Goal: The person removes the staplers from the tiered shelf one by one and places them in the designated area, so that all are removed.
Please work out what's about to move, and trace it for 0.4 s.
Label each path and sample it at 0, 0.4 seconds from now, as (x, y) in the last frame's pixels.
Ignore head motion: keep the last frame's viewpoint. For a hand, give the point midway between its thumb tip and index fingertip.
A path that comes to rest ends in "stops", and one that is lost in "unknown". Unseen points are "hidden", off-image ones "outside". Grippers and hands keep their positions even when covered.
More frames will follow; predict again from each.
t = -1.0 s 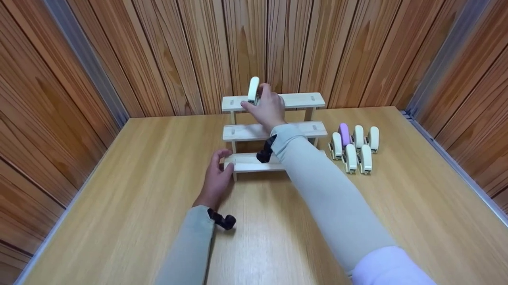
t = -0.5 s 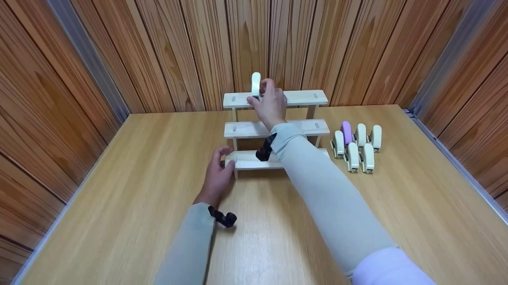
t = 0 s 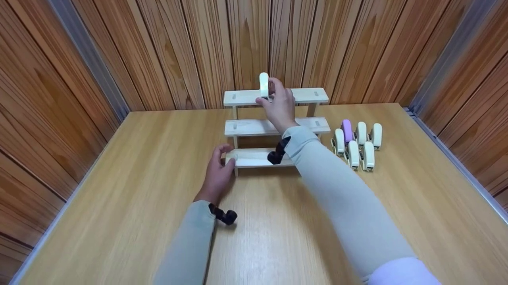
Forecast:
cream mini stapler: (264, 85) (277, 87)
right hand: (265, 90) (280, 92)

